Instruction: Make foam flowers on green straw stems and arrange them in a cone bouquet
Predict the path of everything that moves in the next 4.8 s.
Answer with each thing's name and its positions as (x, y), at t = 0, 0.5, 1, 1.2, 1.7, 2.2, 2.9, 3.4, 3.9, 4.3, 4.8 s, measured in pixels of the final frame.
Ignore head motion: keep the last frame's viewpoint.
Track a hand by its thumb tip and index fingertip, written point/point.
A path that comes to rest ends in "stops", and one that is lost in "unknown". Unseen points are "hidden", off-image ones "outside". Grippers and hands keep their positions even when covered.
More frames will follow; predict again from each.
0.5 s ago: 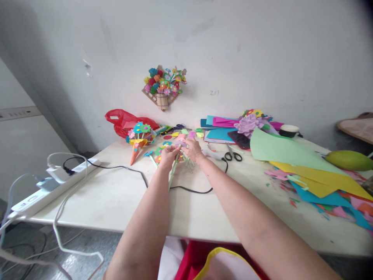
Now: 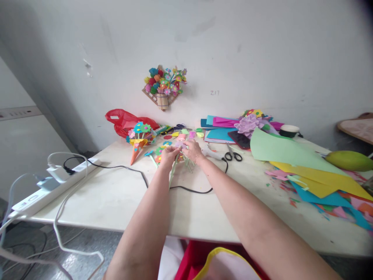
green straw stem: (173, 170) (174, 170) (174, 169) (174, 169) (176, 162) (177, 154) (177, 148) (175, 148) (176, 147) (170, 145) (167, 145)
lilac foam flower: (180, 144) (180, 145) (181, 144) (180, 142) (162, 141) (160, 140) (157, 139) (155, 139) (155, 141) (151, 143) (147, 146)
black-handled scissors: (231, 154) (231, 154) (231, 154) (231, 154) (231, 154) (231, 154) (231, 154) (229, 153) (227, 148) (212, 148) (201, 155)
left hand: (183, 147)/(179, 150) (184, 147)/(177, 151) (184, 147)/(181, 154) (182, 146)/(180, 152) (168, 141)/(167, 144) (167, 140)/(167, 144) (177, 144)/(176, 147) (174, 142)/(175, 144) (175, 143)/(173, 147) (171, 143)/(170, 147) (169, 142)/(167, 147)
right hand: (183, 149)/(180, 145) (183, 149)/(180, 145) (184, 147)/(181, 143) (186, 147)/(182, 140) (179, 148)/(179, 152) (177, 157)/(180, 162) (191, 156)/(194, 159) (231, 153)/(232, 149) (229, 151)/(229, 148) (204, 146)/(202, 145) (195, 158)/(200, 160)

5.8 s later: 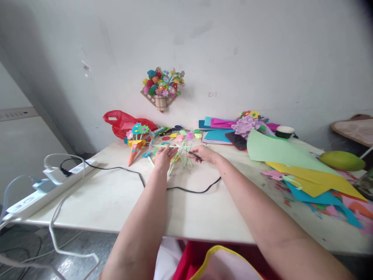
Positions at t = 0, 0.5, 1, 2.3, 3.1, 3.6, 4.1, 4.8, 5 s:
green straw stem: (169, 146) (169, 146) (170, 146) (171, 147) (153, 143) hidden hidden hidden hidden
lilac foam flower: (150, 145) (151, 145) (152, 146) (153, 145) (146, 136) hidden hidden hidden (151, 150)
black-handled scissors: (193, 154) (193, 154) (194, 154) (194, 154) (199, 146) (209, 145) (220, 146) (223, 150) (222, 151)
left hand: (170, 145)/(167, 148) (170, 145)/(168, 148) (171, 145)/(169, 148) (172, 145)/(170, 149) (160, 146)/(159, 148) unknown
right hand: (185, 158)/(191, 159) (188, 157)/(192, 159) (189, 158)/(193, 158) (188, 158)/(189, 158) (193, 150)/(196, 147) (208, 147)/(210, 144) (220, 147)/(222, 147) (225, 153)/(226, 152) (225, 154)/(226, 152)

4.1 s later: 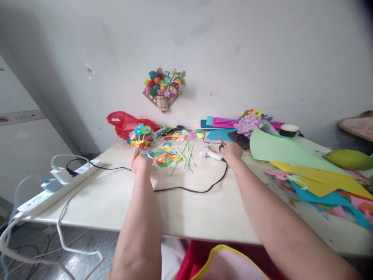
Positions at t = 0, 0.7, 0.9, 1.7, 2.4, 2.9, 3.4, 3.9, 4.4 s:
green straw stem: hidden hidden hidden (171, 154) (159, 159) (167, 148) (175, 137) (168, 140) (192, 129)
lilac foam flower: hidden hidden (154, 150) (160, 150) (157, 150) (185, 134) (166, 132) (156, 139) (184, 123)
black-handled scissors: (222, 145) (225, 149) (224, 150) (228, 154) stops
right hand: (223, 147)/(224, 146) (228, 152)/(228, 151) (227, 153)/(228, 151) (176, 156)/(172, 156) (156, 161)/(158, 162) (184, 141)/(185, 140) (180, 142)/(176, 137) (176, 144)/(171, 140) (195, 133)/(194, 127)

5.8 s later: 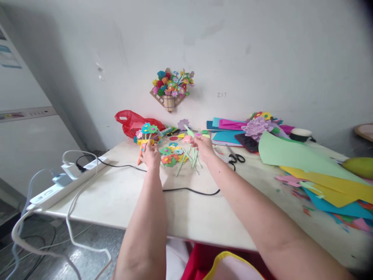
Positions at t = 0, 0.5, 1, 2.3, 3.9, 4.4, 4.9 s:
green straw stem: (191, 134) (160, 153) hidden (151, 164) stops
lilac foam flower: (184, 124) (153, 145) (143, 156) stops
left hand: (156, 144)/(154, 141) (146, 141)/(146, 136) (157, 142)/(160, 146) (163, 144)/(165, 148) (177, 144)/(174, 149) (178, 149)/(178, 153) (180, 151)/(180, 154)
right hand: (195, 138)/(192, 138) (164, 156)/(162, 156) (176, 151)/(174, 150) (176, 136)/(175, 137) (190, 151)/(190, 152) (188, 158)/(188, 161) (192, 159)/(192, 157)

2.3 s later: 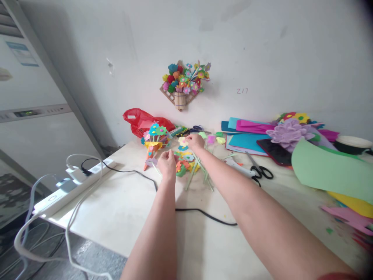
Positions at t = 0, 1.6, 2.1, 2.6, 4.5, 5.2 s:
white hot glue gun: (239, 167) (239, 167) (239, 167) (239, 167) hidden (223, 172)
green straw stem: hidden (200, 164) (200, 173) (199, 162) (188, 182) (200, 185)
left hand: (171, 150)/(174, 153) (188, 152)/(184, 157) (189, 157)/(188, 161) (191, 159)/(191, 162) (198, 158)/(198, 159) (202, 157)/(199, 159)
right hand: (187, 140)/(186, 140) (203, 159)/(203, 159) (201, 169)/(201, 172) (206, 169)/(205, 167) unknown

